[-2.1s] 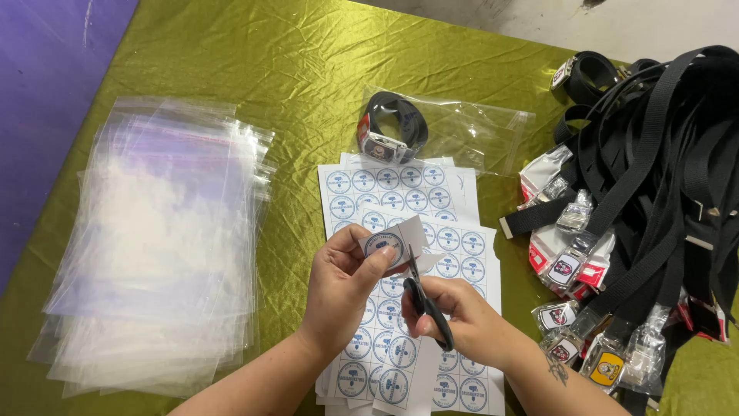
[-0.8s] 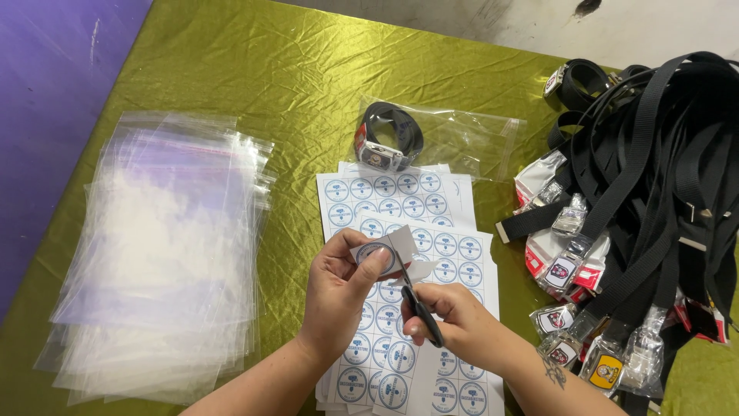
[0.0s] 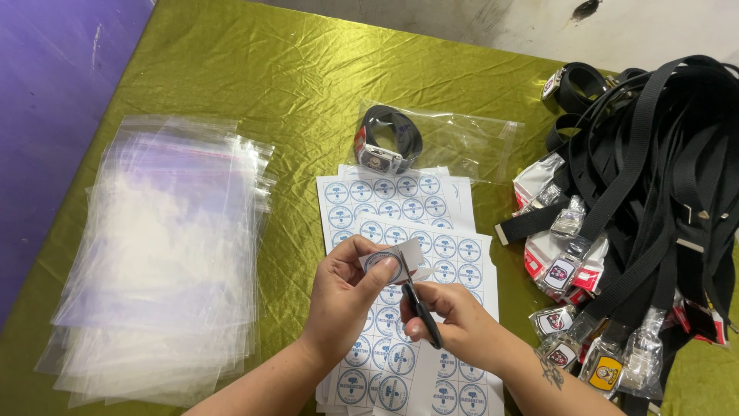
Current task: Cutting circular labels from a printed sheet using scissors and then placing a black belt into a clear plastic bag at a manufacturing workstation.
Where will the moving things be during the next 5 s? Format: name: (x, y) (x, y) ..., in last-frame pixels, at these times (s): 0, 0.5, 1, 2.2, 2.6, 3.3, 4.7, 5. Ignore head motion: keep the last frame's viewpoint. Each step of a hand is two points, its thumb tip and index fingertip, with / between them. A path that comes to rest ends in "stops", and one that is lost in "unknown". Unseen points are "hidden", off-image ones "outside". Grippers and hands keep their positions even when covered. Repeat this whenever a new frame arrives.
black-handled scissors: (415, 300) (417, 299) (420, 292) (443, 276) stops
round blue-and-white label: (383, 267) (387, 269) (391, 267) (390, 256) (407, 262) (436, 245) (415, 131) (430, 152)
white paper offcut: hidden hidden hidden (420, 283) (492, 296) hidden (518, 312) (518, 312)
coiled black belt in clear plastic bag: (394, 141) (394, 141) (394, 141) (394, 141) (394, 141) (394, 141) (385, 143) (380, 170)
left hand: (390, 261)/(384, 266) (395, 264)/(384, 271) (402, 265)/(389, 268) (408, 261)/(396, 256) (422, 271)/(418, 268) (411, 260)/(419, 247) (387, 241)/(394, 232) (328, 219)/(364, 193)
right hand: (401, 324)/(408, 327) (404, 322)/(412, 326) (406, 307)/(421, 324) (427, 288)/(428, 241) (491, 283)/(485, 272) (449, 250)/(450, 245) (430, 127)/(407, 133) (447, 148)/(414, 155)

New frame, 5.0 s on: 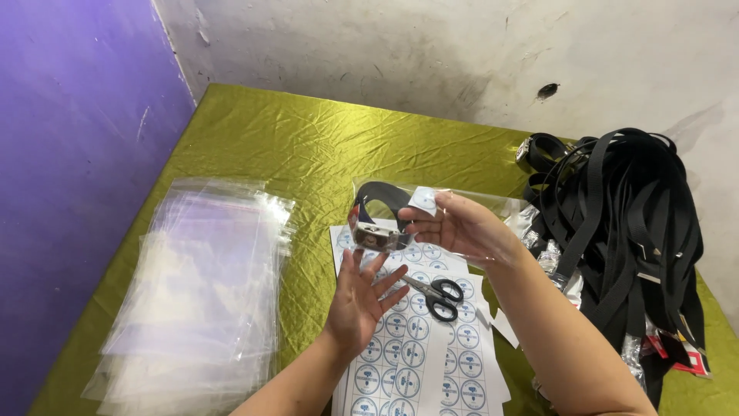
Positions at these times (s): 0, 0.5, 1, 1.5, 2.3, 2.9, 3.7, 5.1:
round blue-and-white label: (424, 200) (435, 271) (426, 276) (418, 294) hidden hidden hidden hidden
coiled black belt in clear plastic bag: (385, 216) (410, 256) (414, 261) (421, 267) (387, 238) (404, 241) (425, 294) (413, 289)
left hand: (345, 252)/(372, 233) (373, 261)/(405, 254) (402, 272)/(408, 266) (407, 274)/(410, 270) (324, 255)/(369, 234) (329, 272)/(376, 243) (400, 271)/(399, 269) (376, 254)/(374, 250)
right hand: (436, 197)/(411, 202) (451, 266)/(445, 265) (449, 271)/(437, 269) (441, 285)/(428, 296) (511, 245)/(508, 233) (467, 256)/(467, 265) (483, 263)/(479, 267) (468, 268)/(481, 263)

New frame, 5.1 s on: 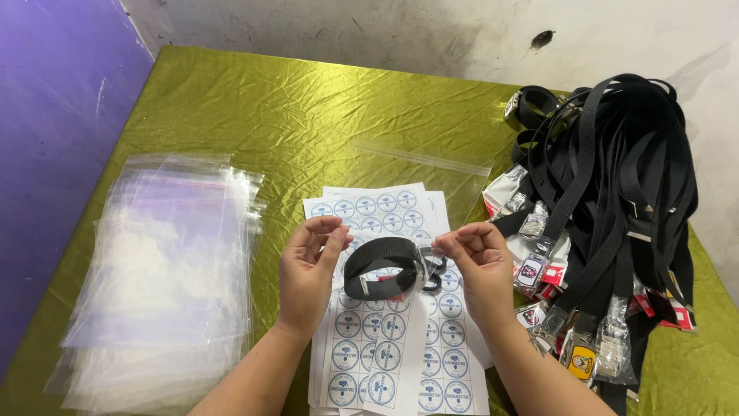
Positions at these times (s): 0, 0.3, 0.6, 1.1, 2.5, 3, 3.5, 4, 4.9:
coiled black belt in clear plastic bag: (386, 266) (384, 266) (383, 265) (380, 257) (387, 232) (392, 239) (400, 228) (391, 214) (176, 77)
left hand: (342, 231)/(341, 226) (344, 232)/(332, 219) (338, 232)/(331, 222) (335, 229)/(339, 216) (357, 238)/(368, 223) (367, 240)/(366, 232) (384, 255)/(369, 228) (371, 255)/(347, 211) (157, 79)/(143, 67)
right hand: (445, 240)/(459, 234) (443, 240)/(457, 235) (440, 242)/(442, 244) (442, 241)/(441, 230) (465, 234)/(443, 234) (424, 255)/(424, 235) (432, 245)/(434, 229) (443, 241)/(434, 225) (433, 246)/(422, 233)

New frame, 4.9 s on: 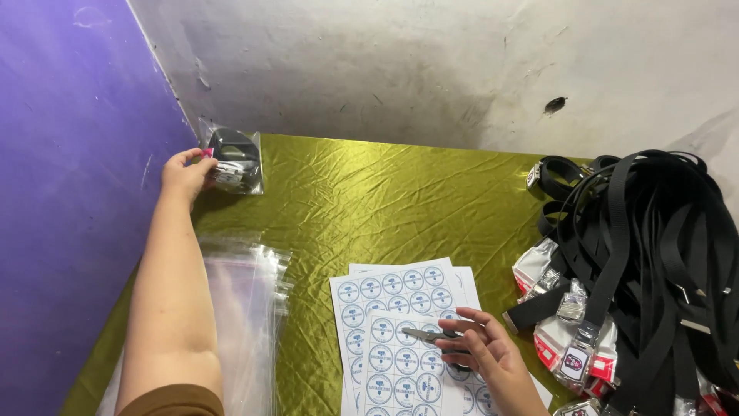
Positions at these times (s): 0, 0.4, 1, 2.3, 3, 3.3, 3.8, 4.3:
black belt with metal buckle: hidden hidden hidden (617, 297) (506, 291) (545, 322) (495, 290) (480, 312)
left hand: (216, 161)/(205, 151) (260, 179)/(232, 146) (279, 187)/(253, 158) (442, 361)/(437, 323) (446, 368)/(453, 353) (423, 349)/(434, 347) (304, 287)/(313, 276) (406, 326)/(415, 309)
right hand: (470, 329)/(457, 313) (470, 328)/(457, 313) (470, 332)/(457, 317) (596, 308)/(608, 292) (483, 335)/(487, 296) (557, 297)/(566, 274) (674, 312)/(694, 294) (496, 345)/(501, 304)

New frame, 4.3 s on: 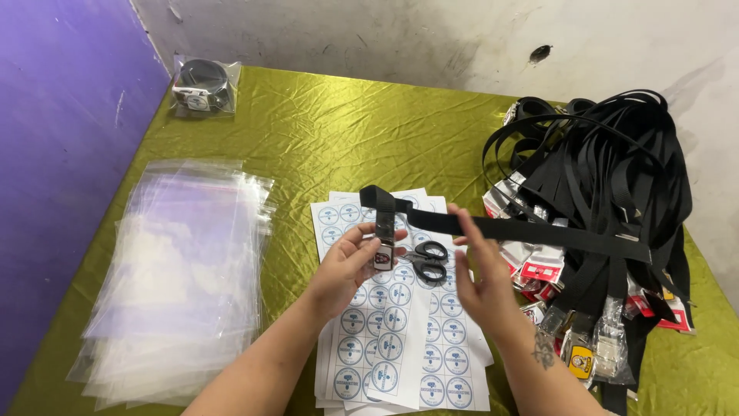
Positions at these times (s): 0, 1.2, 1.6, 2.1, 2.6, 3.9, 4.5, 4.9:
black belt with metal buckle: (445, 224) (439, 226) (382, 212) (382, 195) (390, 170) (405, 162) (409, 167) (395, 234)
left hand: (378, 241)/(386, 228) (377, 238)/(399, 224) (348, 224)/(371, 207) (346, 221)/(375, 204) (364, 228)/(394, 215) (386, 252)/(389, 233) (392, 254)/(390, 254) (317, 212)/(320, 211)
right hand: (458, 254)/(463, 213) (640, 248)/(695, 224) (454, 275)/(431, 221) (460, 245)/(465, 202) (426, 256)/(421, 229) (405, 278)/(404, 271) (408, 278)/(407, 279) (402, 286)/(405, 280)

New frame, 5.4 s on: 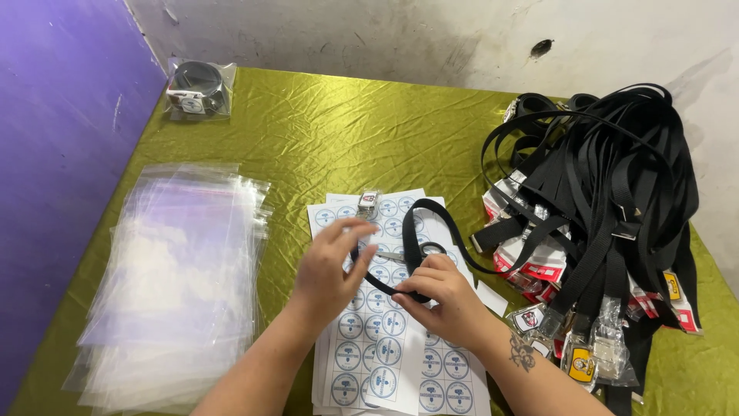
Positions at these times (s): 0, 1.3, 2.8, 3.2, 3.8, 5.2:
black belt with metal buckle: (410, 243) (387, 266) (291, 261) (280, 258) (284, 255) (279, 283)
left hand: (375, 247)/(376, 229) (370, 242)/(365, 236) (399, 276)/(383, 266) (384, 279)/(370, 285) (380, 303)/(363, 311) (394, 300)/(384, 295)
right hand: (392, 299)/(396, 292) (415, 278)/(426, 272) (436, 266)/(432, 264) (430, 264)/(422, 260) (455, 246)/(442, 237) (434, 273)/(419, 267)

